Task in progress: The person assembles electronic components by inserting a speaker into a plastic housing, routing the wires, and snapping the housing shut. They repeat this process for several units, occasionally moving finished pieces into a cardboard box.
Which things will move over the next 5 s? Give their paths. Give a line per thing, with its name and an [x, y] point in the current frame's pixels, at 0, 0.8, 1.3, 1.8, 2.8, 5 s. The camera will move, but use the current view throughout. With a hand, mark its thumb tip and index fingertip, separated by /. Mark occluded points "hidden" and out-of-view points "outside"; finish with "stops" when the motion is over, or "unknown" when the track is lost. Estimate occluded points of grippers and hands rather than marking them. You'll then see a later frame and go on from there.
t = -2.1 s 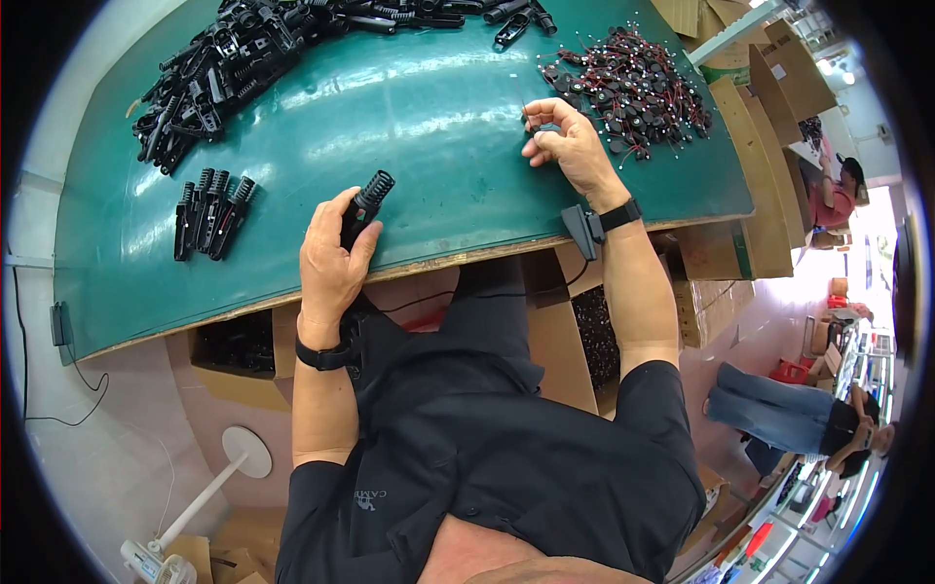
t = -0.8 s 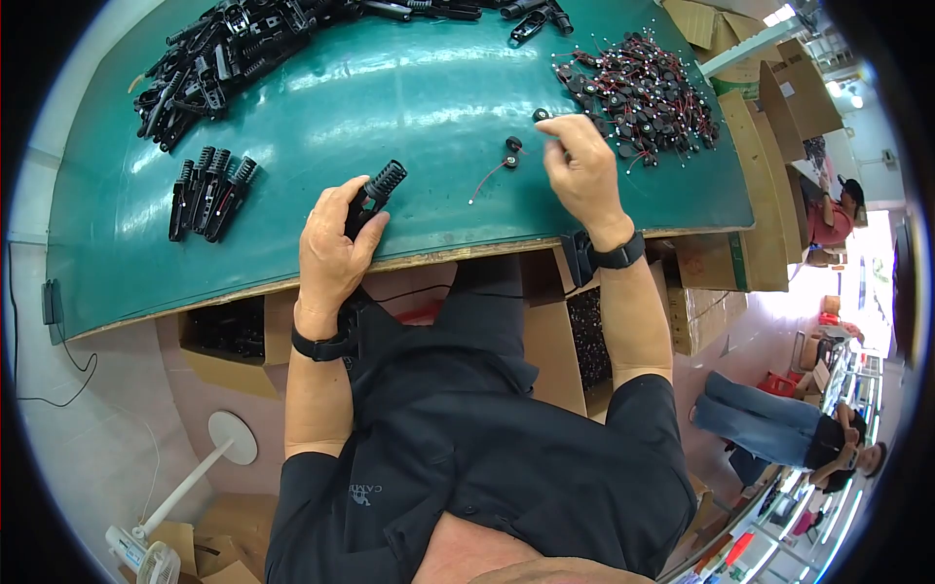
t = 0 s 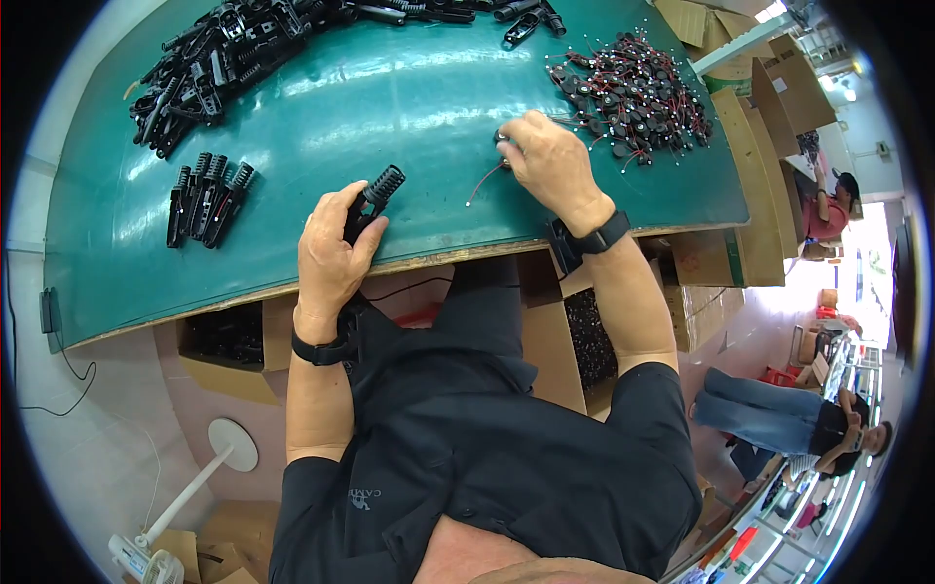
small round black speaker with red wire: [505, 164] [484, 164] [460, 184] [465, 190] [468, 196] [460, 201]
right hand: [507, 149]/[507, 131] [481, 172]/[477, 157] [458, 194]/[457, 173] [456, 202]/[456, 179] [460, 206]/[457, 185] [448, 207]/[450, 190]

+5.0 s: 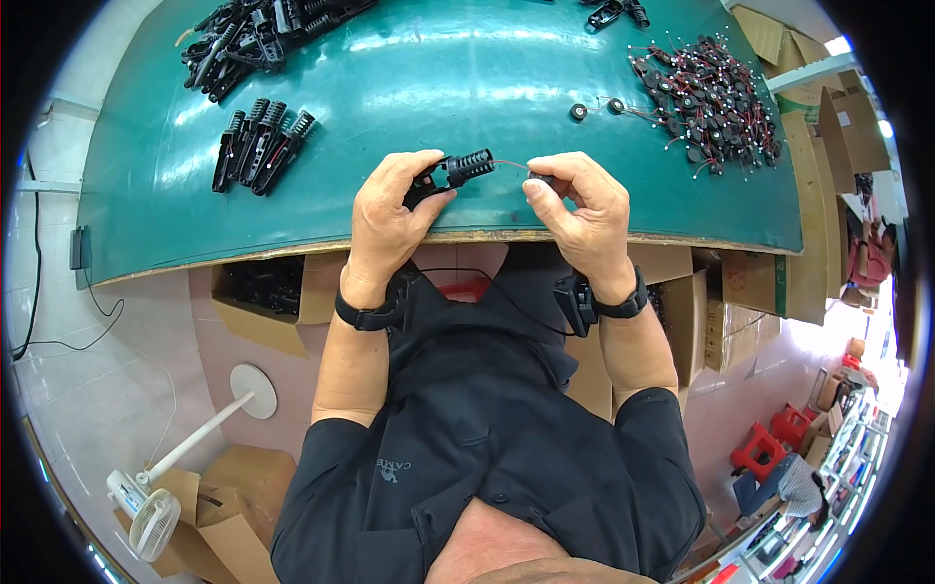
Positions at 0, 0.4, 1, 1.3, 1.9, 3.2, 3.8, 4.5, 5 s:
black plastic housing with ribbed end: [447, 175] [449, 175] [415, 179] [413, 180] [423, 182] [455, 185] stops
small round black speaker with red wire: [541, 180] [536, 184] [512, 219] [492, 240] [494, 230] [512, 172] stops
left hand: [447, 193]/[439, 154] [448, 194]/[439, 156] [435, 191]/[415, 156] [439, 194]/[407, 153] [441, 198]/[418, 155] [454, 207]/[444, 168] [452, 209]/[443, 171] [453, 210]/[444, 174] [457, 215]/[446, 173]
right hand: [526, 184]/[531, 166] [524, 187]/[529, 169] [494, 223]/[515, 196] [478, 244]/[500, 219] [482, 236]/[499, 210] [508, 187]/[503, 157] stops

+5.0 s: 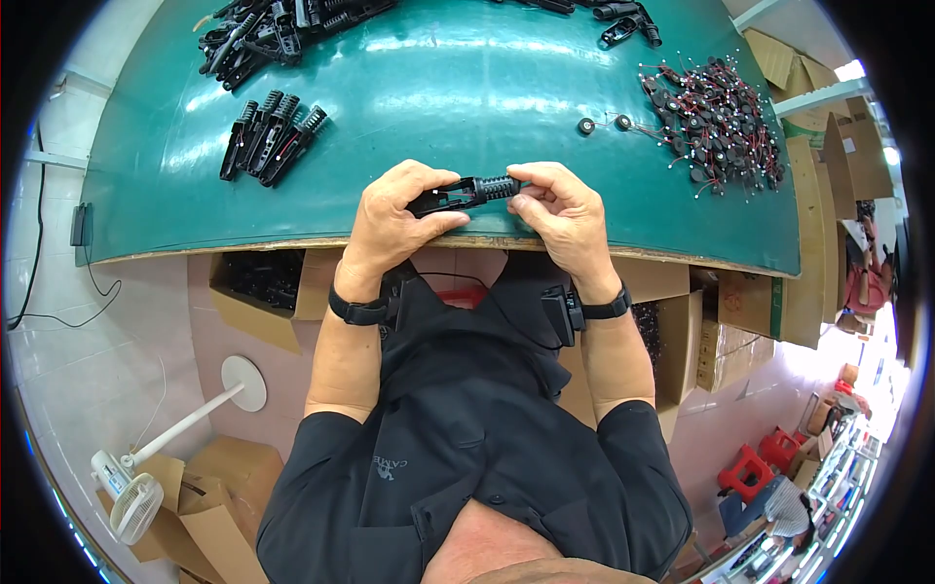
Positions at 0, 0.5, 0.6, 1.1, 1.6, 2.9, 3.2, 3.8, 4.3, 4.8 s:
black plastic housing with ribbed end: [462, 194] [461, 192] [461, 192] [460, 197] [460, 197] [458, 193] [450, 190] [442, 188] stops
left hand: [461, 220]/[454, 178] [460, 219]/[452, 175] [459, 218]/[453, 176] [459, 221]/[453, 178] [459, 222]/[453, 179] [459, 213]/[446, 175] [454, 209]/[439, 174] [452, 205]/[435, 172] stops

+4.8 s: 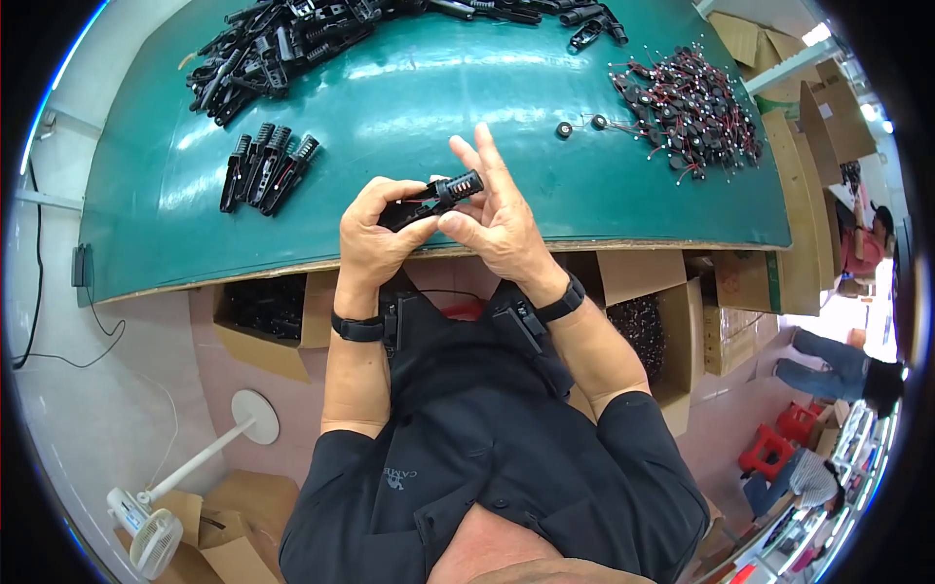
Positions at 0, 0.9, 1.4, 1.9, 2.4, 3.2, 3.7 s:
black plastic housing with ribbed end: [432, 200] [297, 172] stops
small round black speaker with red wire: [564, 130] [565, 127] [565, 125] [459, 183] [476, 171] [490, 168] [488, 171]
left hand: [441, 219]/[422, 187] [311, 193]/[289, 169] [396, 202]/[377, 173] [473, 215]/[457, 170] [446, 198]/[445, 196] [435, 199]/[432, 202] [443, 209]/[438, 212]
right hand: [438, 222]/[480, 132] [539, 152]/[541, 123] [556, 129]/[558, 117] [468, 181]/[458, 175] [481, 177]/[475, 169] [489, 177]/[490, 166] [494, 178]/[496, 171]

